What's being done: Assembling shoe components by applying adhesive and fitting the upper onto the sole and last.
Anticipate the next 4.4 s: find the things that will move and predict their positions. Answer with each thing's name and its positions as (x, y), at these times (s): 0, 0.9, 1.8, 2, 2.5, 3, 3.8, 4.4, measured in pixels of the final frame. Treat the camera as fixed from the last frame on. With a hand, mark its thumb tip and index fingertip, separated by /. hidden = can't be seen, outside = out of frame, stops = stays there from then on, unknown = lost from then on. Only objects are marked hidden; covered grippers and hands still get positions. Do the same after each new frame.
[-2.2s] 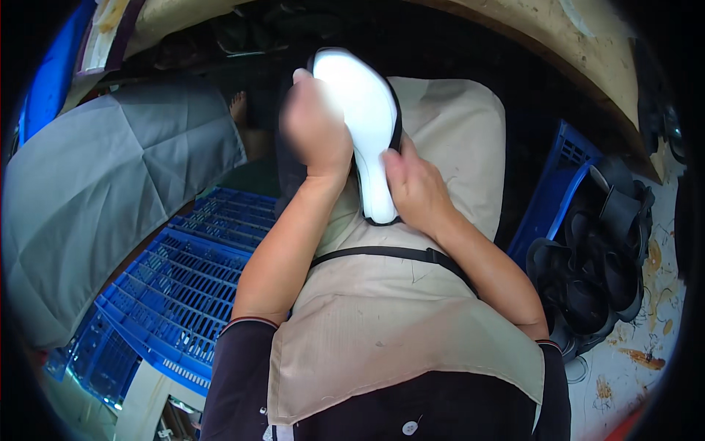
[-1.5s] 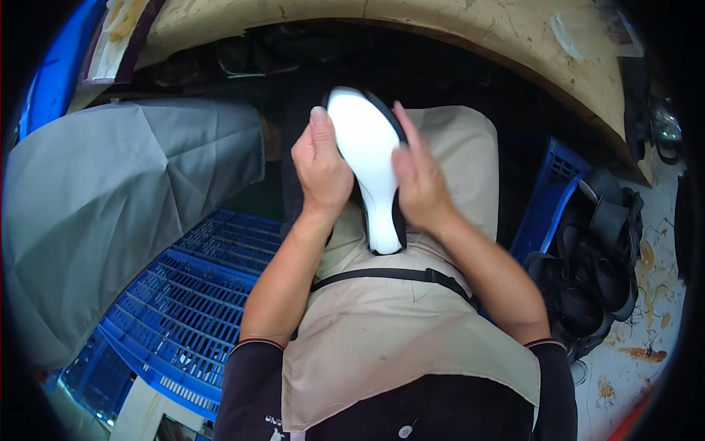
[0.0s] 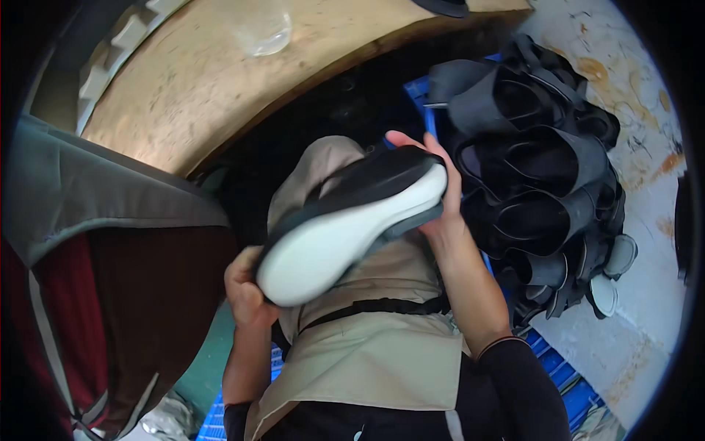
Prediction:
black strappy sandal with white sole: (352, 226) (325, 229) (303, 255) (289, 266) (230, 292) (241, 284) (240, 270) (237, 280)
left hand: (237, 277)/(250, 233) (319, 250)/(269, 156) (293, 265)/(252, 203) (282, 275)/(236, 219) (248, 286)/(182, 248) (257, 279)/(200, 233) (253, 286)/(206, 221) (250, 296)/(203, 231)
right hand: (432, 143)/(393, 141) (294, 136)/(294, 169) (309, 257)/(294, 221) (302, 270)/(285, 236) (241, 286)/(231, 275) (241, 273)/(233, 270) (247, 255)/(255, 253) (218, 272)/(207, 244)

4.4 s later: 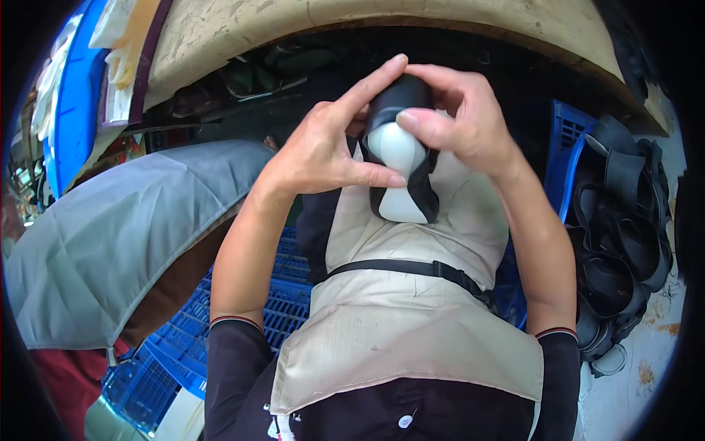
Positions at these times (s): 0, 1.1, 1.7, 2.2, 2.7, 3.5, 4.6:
black strappy sandal with white sole: (401, 152) (372, 165) (360, 169) (326, 173) (346, 185) (358, 168) (369, 165)
left hand: (390, 182)/(396, 69) (338, 124)/(336, 83) (346, 142)/(323, 105) (284, 156)/(272, 125) (283, 144)/(296, 125) (301, 128)/(303, 112) (317, 114)/(324, 121)
right hand: (400, 125)/(380, 88) (367, 133)/(369, 90) (371, 162)/(365, 131) (377, 209)/(378, 172) (346, 181)/(348, 166) (414, 199)/(395, 168) (374, 200)/(394, 179)

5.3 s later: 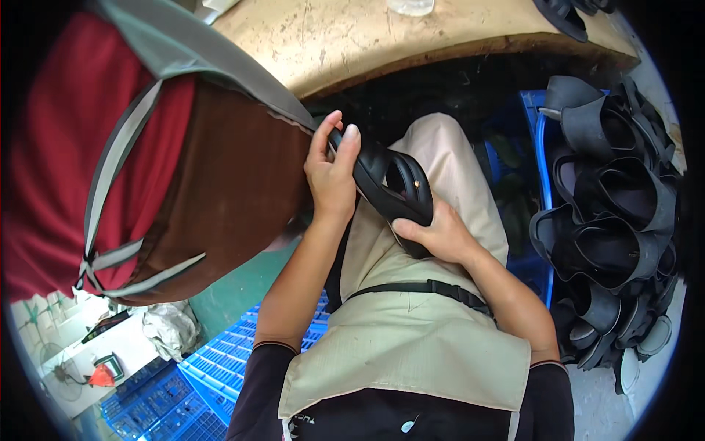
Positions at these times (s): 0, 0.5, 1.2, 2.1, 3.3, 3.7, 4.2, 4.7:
black strappy sandal with white sole: (391, 190) (441, 273) outside hidden hidden hidden hidden hidden
dark grey shoe upper with insole: (564, 18) (564, 18) (564, 18) (561, 11) (389, 147) (323, 167) (354, 176) (350, 202)
white wedge sole: hidden hidden hidden hidden hidden hidden (34, 119) (185, 55)
left hand: (357, 137)/(344, 121) (415, 196)/(372, 138) (382, 254)/(391, 246) (436, 139)/(448, 141) (227, 166)/(213, 132) (198, 192)/(190, 163) (177, 180)/(182, 161) (186, 235)/(182, 212)
right hand: (396, 224)/(404, 203) (426, 314)/(436, 272) outside unknown

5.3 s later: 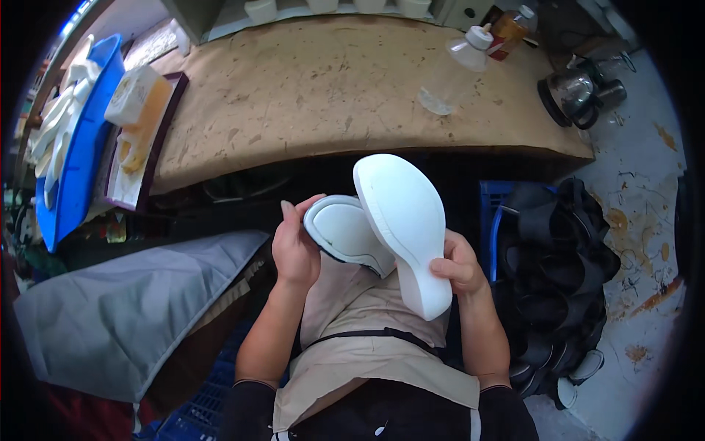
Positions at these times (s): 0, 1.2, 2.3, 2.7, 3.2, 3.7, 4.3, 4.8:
dark grey shoe upper with insole: (347, 234) (317, 239) (362, 223) (360, 231) (354, 240) (356, 255) (353, 254) (366, 255)
white wedge sole: (405, 232) (361, 241) (366, 265) (405, 237) (395, 247) (387, 248) (381, 244) (390, 247)
left hand: (300, 202)/(321, 194) (300, 208)/(325, 207) (299, 235)/(321, 207) (332, 228)/(327, 196) (333, 207)/(349, 199) (336, 204)/(359, 204) (340, 203)/(361, 204) (357, 208)/(373, 209)
right hand: (439, 266)/(413, 230) (377, 253)/(377, 246) (444, 279)/(400, 252) (441, 238)/(401, 198) (394, 281)/(386, 233) (389, 275)/(382, 242) (384, 270)/(378, 236) (396, 285)/(394, 226)

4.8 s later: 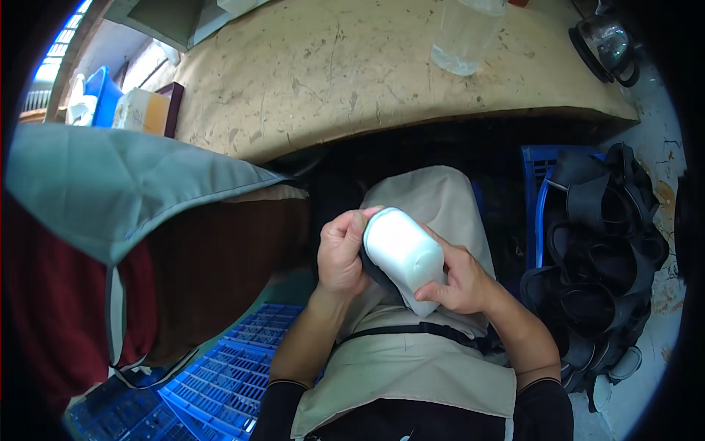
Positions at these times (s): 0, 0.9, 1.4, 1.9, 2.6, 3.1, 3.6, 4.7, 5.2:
dark grey shoe upper with insole: (377, 270) (395, 258) (397, 251) (389, 243) (388, 243) (394, 251) (377, 247) (360, 254) (329, 243)
white wedge sole: (405, 256) (424, 242) (430, 240) (427, 234) (350, 240) (358, 250) (343, 245) (327, 254) (275, 220)
left hand: (361, 217)/(383, 213) (399, 242)/(397, 210) (404, 272)/(393, 220) (400, 282)/(371, 211) (348, 234)/(355, 222) (356, 240)/(363, 234) (343, 244)/(346, 229) (326, 253)/(332, 238) (277, 248)/(307, 215)
right hand: (411, 301)/(412, 228) (425, 280)/(411, 237) (425, 281)/(417, 227) (413, 276)/(420, 213) (402, 244)/(398, 227) (392, 254)/(385, 245) (373, 258)/(372, 243) (363, 279)/(361, 273) (359, 244)/(352, 193)

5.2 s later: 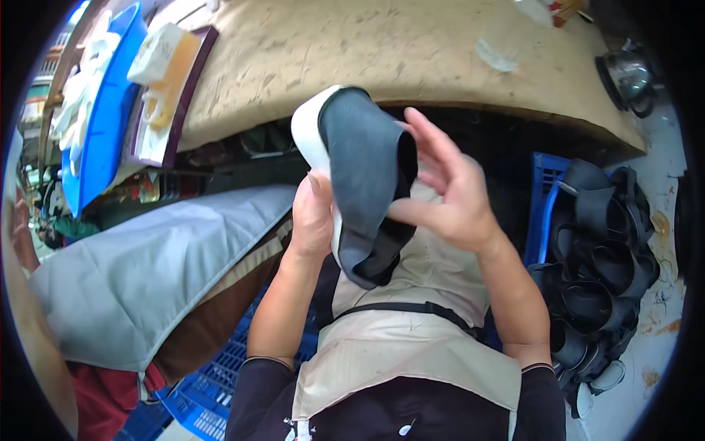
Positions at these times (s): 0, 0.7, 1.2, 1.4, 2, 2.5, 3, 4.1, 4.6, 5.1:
dark grey shoe upper with insole: (369, 182) (370, 177) (334, 214) (329, 212) (341, 197) (349, 202) (352, 210) (380, 195) (418, 179) (429, 171)
white wedge sole: (315, 149) (359, 92) (335, 134) (335, 134) (343, 134) (344, 147) (343, 161) (391, 132) (428, 94) (422, 114)
clear plastic bottle with needle nozzle: (509, 39) (509, 39) (523, 27) (516, 49) (483, 159) (488, 158) (472, 165) (514, 148) (574, 37) (552, 39)
left hand: (317, 174)/(346, 154) (364, 175)/(342, 126) (332, 216)/(312, 156) (328, 214)/(307, 155) (339, 205)/(320, 149) (338, 208)/(323, 154) (338, 215)/(326, 163) (374, 205)/(367, 146) (418, 169)/(398, 110) (417, 182)/(393, 132)
right hand: (407, 182)/(409, 130) (533, 66)/(570, 39) (507, 18)/outside (514, 74)/outside (501, 181)/(466, 123) (508, 184)/(469, 125) (494, 190)/(445, 133) (534, 175)/(515, 109) (568, 28)/(585, 15) (450, 174)/(467, 116)

